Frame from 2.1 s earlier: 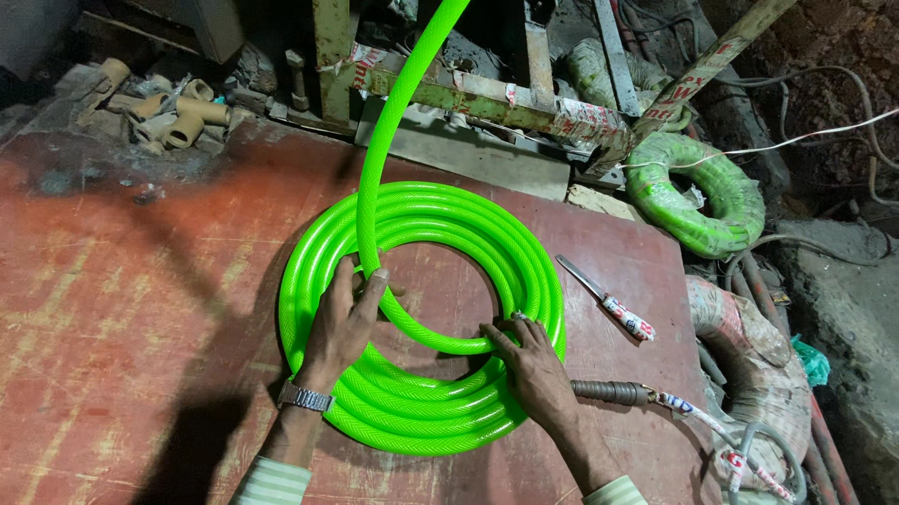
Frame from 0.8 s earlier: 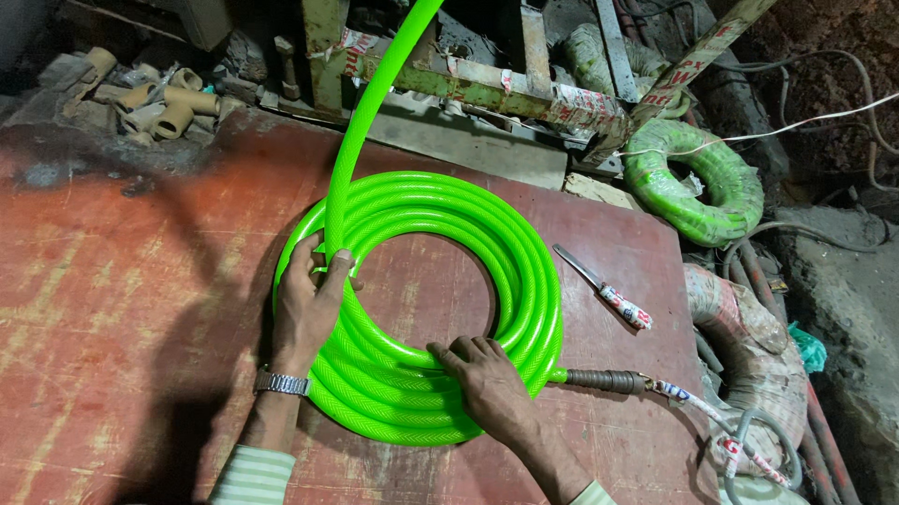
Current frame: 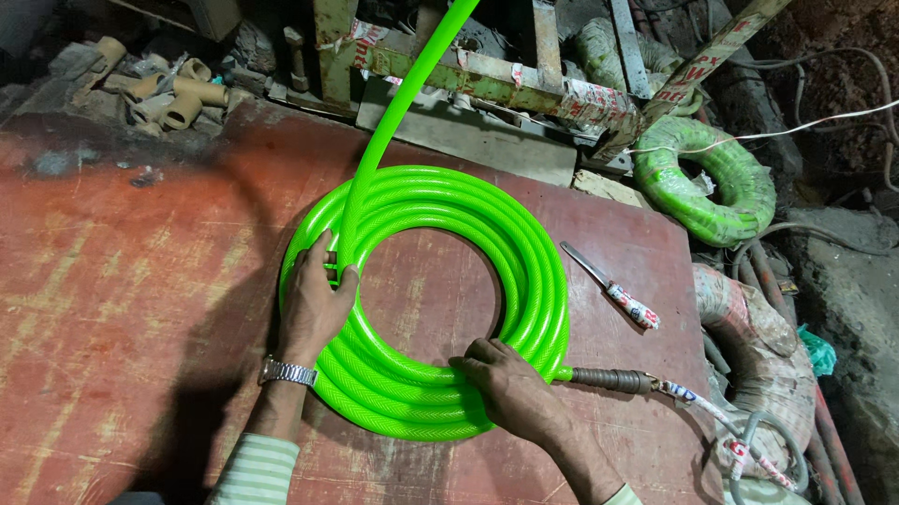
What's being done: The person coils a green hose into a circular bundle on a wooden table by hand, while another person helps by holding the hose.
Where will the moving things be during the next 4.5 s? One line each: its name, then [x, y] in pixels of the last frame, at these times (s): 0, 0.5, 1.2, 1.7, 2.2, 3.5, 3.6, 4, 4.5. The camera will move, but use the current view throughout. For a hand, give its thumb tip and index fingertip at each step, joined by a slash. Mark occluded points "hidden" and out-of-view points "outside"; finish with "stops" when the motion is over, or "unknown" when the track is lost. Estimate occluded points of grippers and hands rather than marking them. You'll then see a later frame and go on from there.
left hand: [352, 269]/[334, 236] [348, 285]/[329, 242] [347, 290]/[333, 249] [345, 293]/[348, 245] [353, 298]/[354, 250] [352, 296]/[353, 259] stops
right hand: [477, 382]/[449, 364] [453, 387]/[445, 368] [396, 379]/[390, 360] [450, 277]/[443, 249] unknown

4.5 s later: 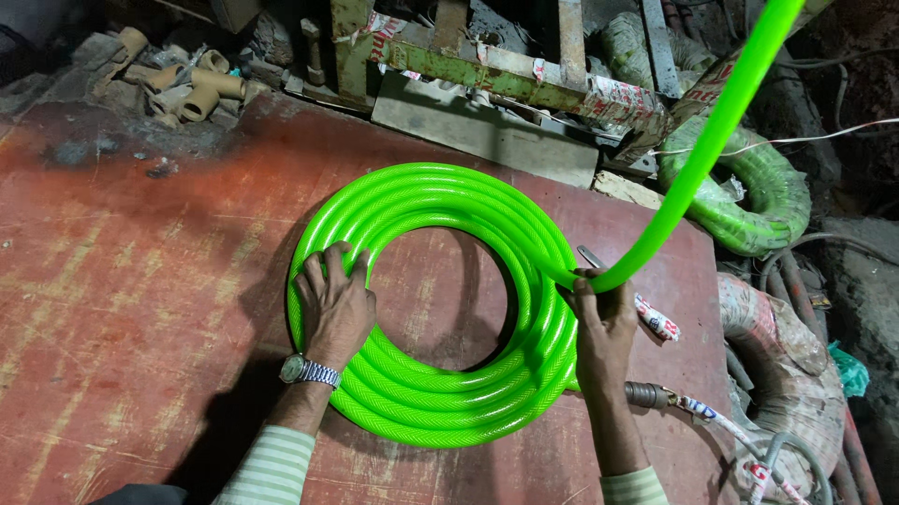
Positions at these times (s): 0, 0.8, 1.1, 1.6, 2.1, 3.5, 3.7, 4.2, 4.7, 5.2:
left hand: [361, 294]/[366, 256] [361, 292]/[363, 253] [360, 294]/[362, 255] [362, 300]/[361, 254] [360, 297]/[360, 257] [454, 298]/[455, 287] [426, 279]/[426, 280] [410, 275]/[399, 262] [404, 276]/[396, 265] [400, 283]/[385, 280]
right hand: [584, 279]/[594, 269] [560, 288]/[575, 279] [547, 293]/[561, 285] [529, 318]/[533, 301] [528, 327]/[530, 303] [535, 333]/[523, 305] [515, 335]/[510, 303] [488, 336]/[472, 307] [494, 350]/[484, 319] [449, 365]/[444, 337]

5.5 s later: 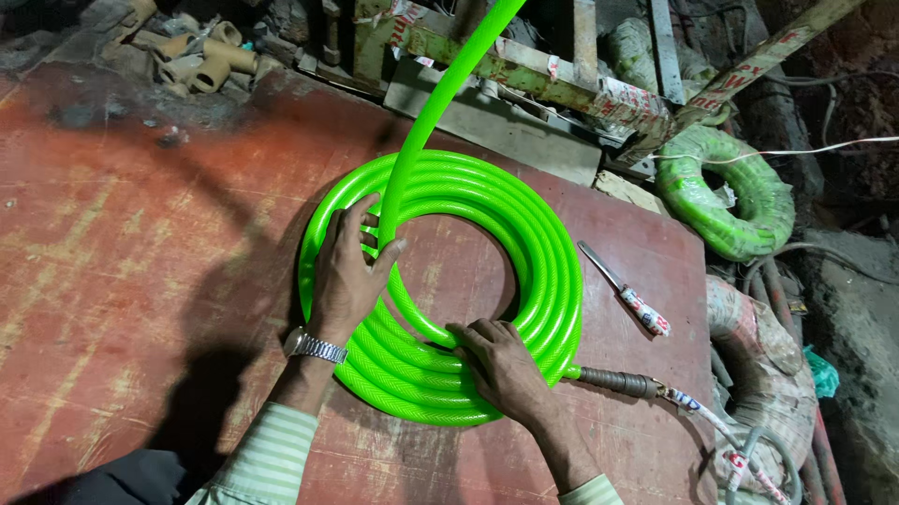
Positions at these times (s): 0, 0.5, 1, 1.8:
left hand: [402, 244]/[376, 201] [388, 258]/[379, 218] [385, 266]/[373, 230] [378, 275]/[374, 221]
right hand: [457, 353]/[446, 327] [460, 357]/[449, 338] [449, 358]/[444, 343] [528, 73]/[536, 52]

